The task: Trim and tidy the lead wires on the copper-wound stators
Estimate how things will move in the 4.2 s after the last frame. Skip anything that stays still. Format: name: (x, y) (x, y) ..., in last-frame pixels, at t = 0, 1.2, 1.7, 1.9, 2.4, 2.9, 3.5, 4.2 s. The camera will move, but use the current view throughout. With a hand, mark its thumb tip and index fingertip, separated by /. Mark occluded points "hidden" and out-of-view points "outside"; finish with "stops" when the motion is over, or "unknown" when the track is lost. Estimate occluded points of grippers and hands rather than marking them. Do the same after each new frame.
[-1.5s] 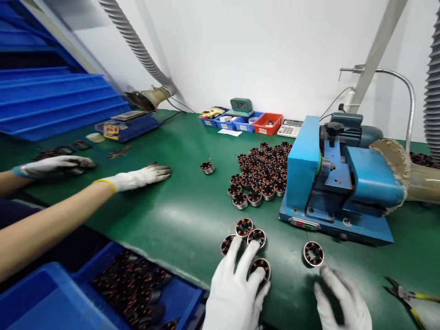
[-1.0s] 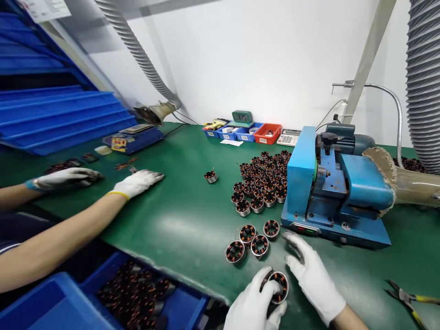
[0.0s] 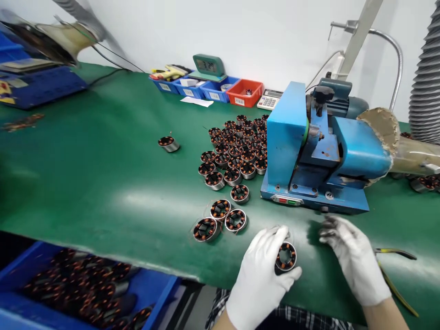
copper-wound stator: (285, 257) (288, 257) (289, 258) (289, 258) (290, 258) (295, 270) (293, 265) (286, 251)
left hand: (289, 268)/(287, 231) (309, 285)/(294, 227) (295, 260)/(301, 267) (296, 259)/(302, 265) (296, 272)/(295, 244) (304, 290)/(305, 251) (301, 292)/(317, 276) (285, 267)/(290, 235)
right hand: (328, 227)/(324, 220) (306, 275)/(293, 247) (335, 238)/(335, 246) (317, 259)/(306, 255) (313, 256)/(298, 253) (316, 270)/(313, 279) (324, 271)/(315, 279) (301, 250)/(296, 255)

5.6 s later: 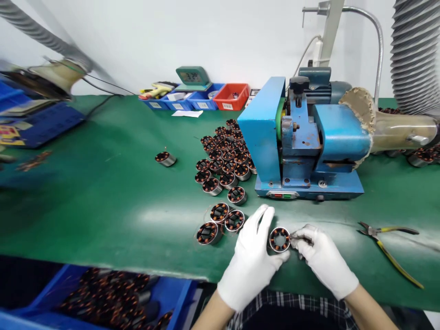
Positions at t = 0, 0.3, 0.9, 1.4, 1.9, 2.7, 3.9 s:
copper-wound stator: (279, 239) (287, 247) (297, 253) (293, 251) hidden hidden (291, 242)
yellow-handled wire cutters: (377, 236) (377, 236) (377, 236) (377, 236) (394, 246) (345, 275) outside
left hand: (282, 249)/(281, 221) (292, 255)/(296, 238) (293, 259)/(311, 250) (298, 262)/(299, 239) (319, 253)/(327, 250) (320, 258)/(325, 264) (293, 251)/(295, 221)
right hand: (294, 240)/(289, 246) (299, 238)/(301, 248) (311, 243)/(305, 254) (353, 234)/(336, 239) (386, 250)/(390, 238) (337, 286)/(330, 283) (427, 220)/(420, 202)

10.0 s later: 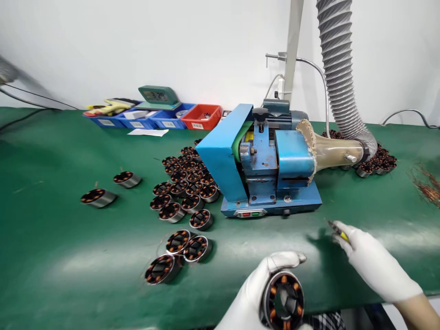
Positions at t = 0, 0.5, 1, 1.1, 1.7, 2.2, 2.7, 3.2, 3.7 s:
copper-wound stator: hidden (296, 279) (308, 258) (299, 256) (287, 264) stops

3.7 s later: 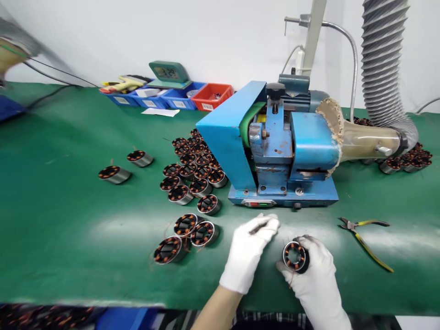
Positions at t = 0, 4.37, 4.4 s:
left hand: (280, 225)/(283, 222) (290, 237)/(283, 215) (293, 235)/(284, 213)
right hand: (283, 258)/(297, 243) (341, 224)/(330, 206) (344, 219)/(333, 202)

